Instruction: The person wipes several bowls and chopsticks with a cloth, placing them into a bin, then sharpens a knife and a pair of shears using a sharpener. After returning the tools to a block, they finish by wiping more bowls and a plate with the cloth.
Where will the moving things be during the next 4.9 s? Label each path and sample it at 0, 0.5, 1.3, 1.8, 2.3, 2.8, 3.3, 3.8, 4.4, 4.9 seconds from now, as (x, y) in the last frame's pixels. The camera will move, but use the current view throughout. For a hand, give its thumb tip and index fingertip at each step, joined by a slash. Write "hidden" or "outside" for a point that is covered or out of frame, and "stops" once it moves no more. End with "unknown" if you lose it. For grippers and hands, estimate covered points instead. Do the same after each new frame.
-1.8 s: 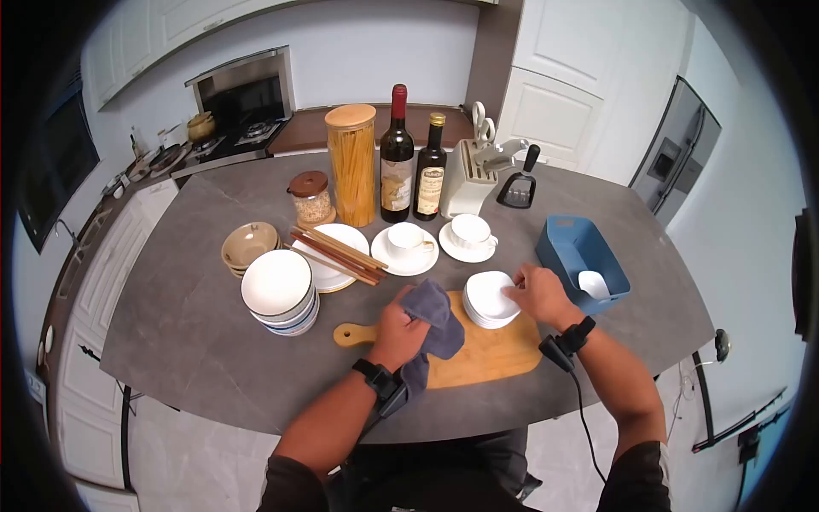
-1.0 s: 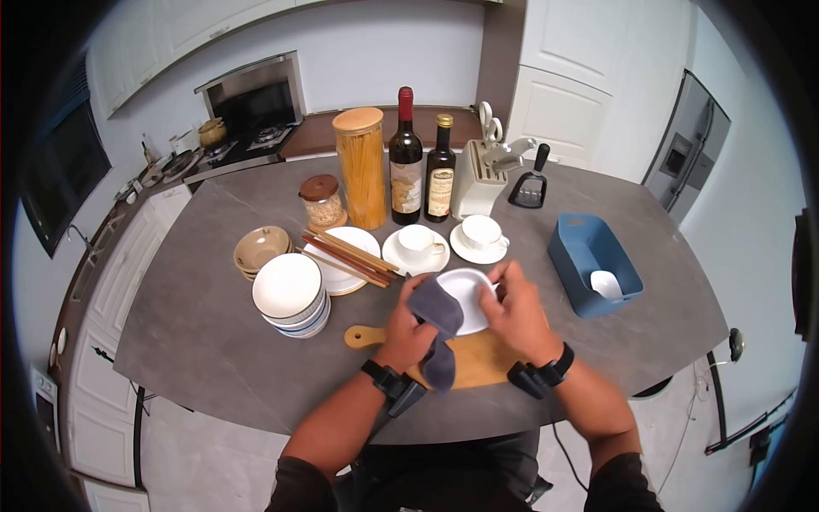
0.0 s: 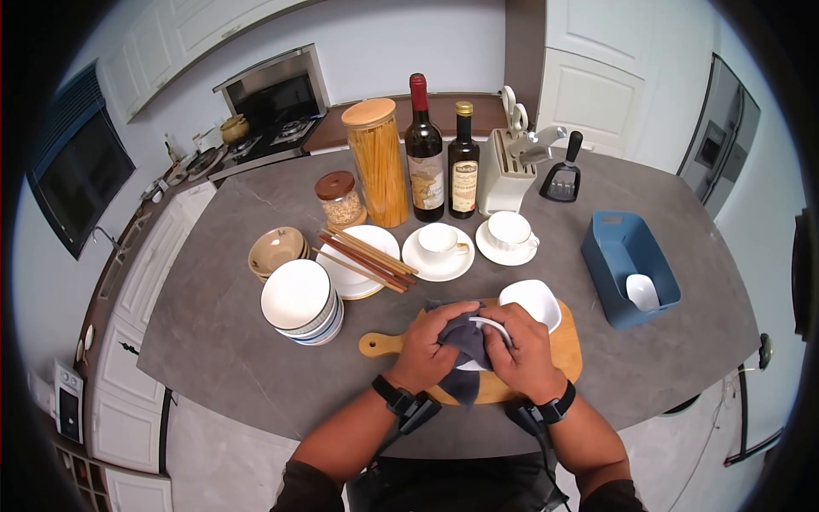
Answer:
small white square bowl: (484, 343) (483, 331) (484, 331) (489, 334) (485, 326) (486, 329) (485, 326) (488, 334) stops
right hand: (493, 329)/(487, 312) (496, 321)/(496, 303) (494, 325)/(489, 304) (492, 325)/(488, 302) (497, 317)/(494, 300) (496, 316)/(494, 302) (499, 315)/(496, 296) (499, 317)/(499, 303) stops

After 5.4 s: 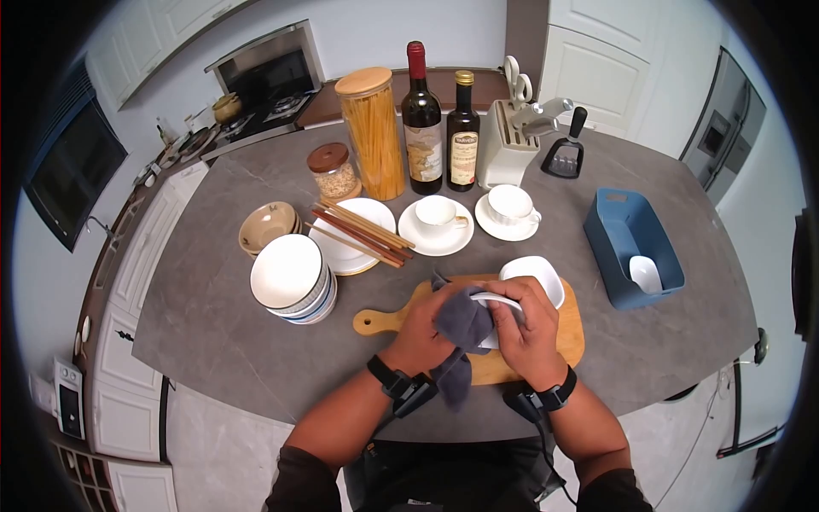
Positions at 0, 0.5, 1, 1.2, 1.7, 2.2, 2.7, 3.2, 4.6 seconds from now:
small white square bowl: (491, 320) (492, 316) (490, 317) (497, 310) (574, 250) (652, 261) (646, 270) stops
small white square bowl: (532, 280) (532, 280) (532, 280) (532, 280) (532, 280) (532, 280) (532, 280) (532, 280) (517, 251)
left hand: (470, 318)/(477, 285) (468, 319)/(472, 286) (472, 318)/(477, 283) (477, 318)/(481, 289) (473, 317)/(476, 301) stops
right hand: (494, 302)/(494, 287) (498, 299)/(497, 280) (497, 304)/(494, 282) (510, 297)/(508, 277) (601, 235)/(594, 226) (668, 251)/(664, 241) (661, 267)/(659, 264) (644, 235)/(646, 234) (541, 238)/(551, 233)

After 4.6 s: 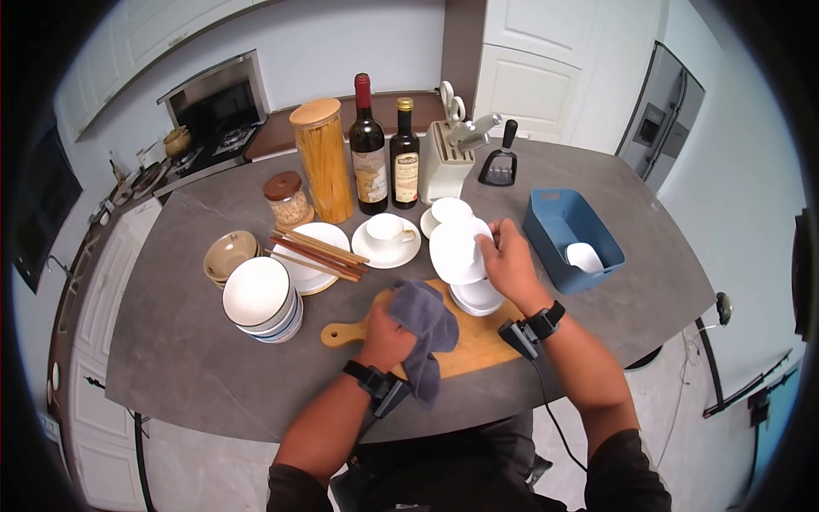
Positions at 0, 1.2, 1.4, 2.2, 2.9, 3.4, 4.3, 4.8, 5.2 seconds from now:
gray-purple cloth: (425, 326) (465, 373) (465, 373) (409, 316) (413, 320) (410, 321) (407, 318) (409, 319) (416, 321)
small white square bowl: (461, 250) (454, 235) (456, 233) (456, 268) (430, 294) (432, 297) (432, 301) (437, 302) (437, 289)
left hand: (424, 310)/(426, 298) (478, 369)/(500, 327) (477, 366)/(499, 325) (405, 294)/(407, 277) (413, 296)/(414, 283) (412, 297)/(408, 282) (417, 300)/(411, 278) (422, 301)/(418, 281) (424, 302)/(418, 279)
right hand: (481, 237)/(489, 232) (470, 236)/(473, 233) (469, 238)/(467, 238) (472, 254)/(469, 249) (442, 279)/(437, 271) (441, 288)/(434, 277) (443, 292)/(436, 274) (448, 290)/(436, 273) (452, 285)/(444, 264)

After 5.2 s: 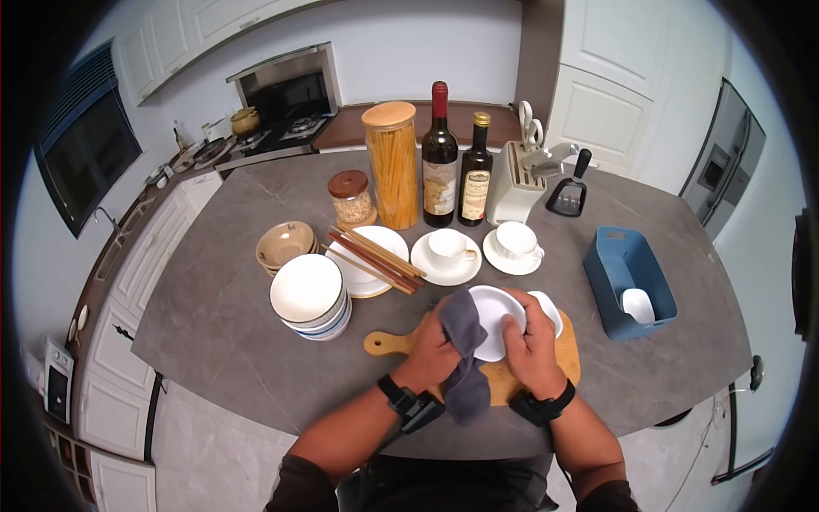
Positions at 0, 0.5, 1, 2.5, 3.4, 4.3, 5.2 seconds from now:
gray-purple cloth: (465, 348) (455, 343) (451, 354) (461, 345) (459, 354) (475, 369) (475, 360)
small white square bowl: (493, 323) (477, 336) (482, 330) (475, 340) (482, 328) (506, 308) (650, 276)
left hand: (476, 331)/(474, 305) (483, 338)/(471, 308) (470, 320)/(466, 304) (476, 335)/(454, 302) (460, 316)/(456, 306) (475, 336)/(483, 327) (473, 332)/(479, 325)
right hand: (508, 319)/(504, 295) (476, 345)/(477, 304) (501, 321)/(493, 301) (482, 334)/(476, 312) (496, 323)/(495, 302) (535, 300)/(531, 279) (660, 275)/(657, 273)

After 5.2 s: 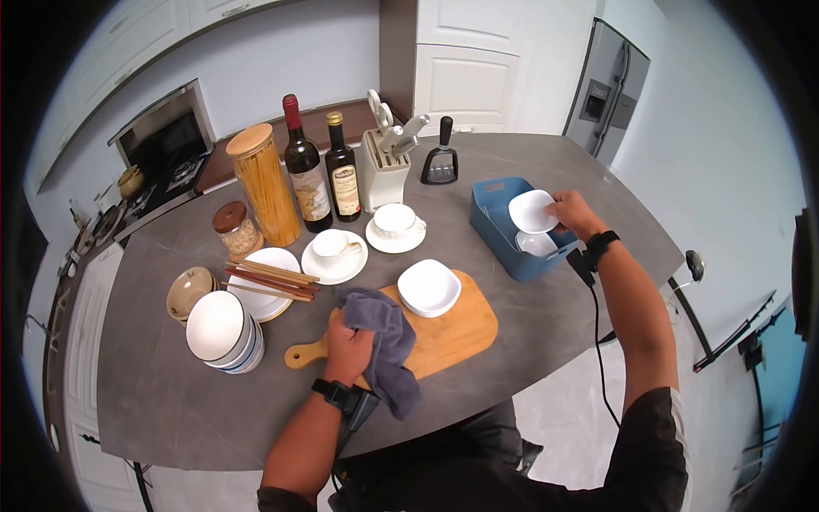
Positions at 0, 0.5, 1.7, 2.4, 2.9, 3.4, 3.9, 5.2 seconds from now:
small white square bowl: (534, 211) (537, 231) (533, 241) stops
small white square bowl: (429, 285) (429, 285) (429, 285) (428, 277) (381, 298) (375, 308) (382, 313) (387, 308)
left hand: (373, 315)/(377, 307) (375, 314)/(376, 307) (373, 315)/(373, 304) (373, 316)/(370, 303) (372, 314)/(353, 293) (366, 312)/(341, 280) (365, 314)/(351, 285) (370, 318)/(361, 288)
right hand: (546, 208)/(543, 207) (551, 227)/(547, 224) (450, 262)/(463, 255) (447, 264)/(454, 259) (396, 282)/(406, 270) (387, 297)/(375, 280) (394, 314)/(393, 299) (398, 300)/(391, 280)

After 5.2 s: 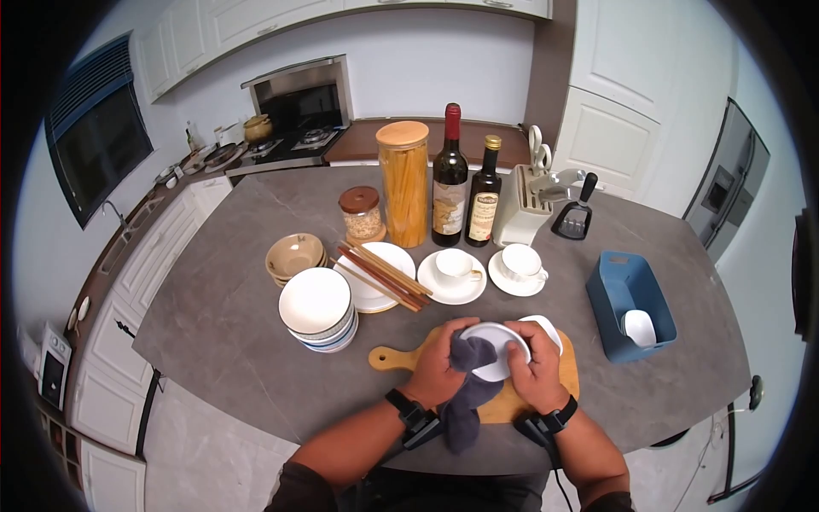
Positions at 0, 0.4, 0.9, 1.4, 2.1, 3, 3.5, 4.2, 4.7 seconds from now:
left hand: (475, 353)/(478, 322) (474, 352)/(477, 323) (475, 352)/(477, 323) (478, 353)/(484, 326) (475, 352)/(481, 326) (476, 347)/(464, 333) stops

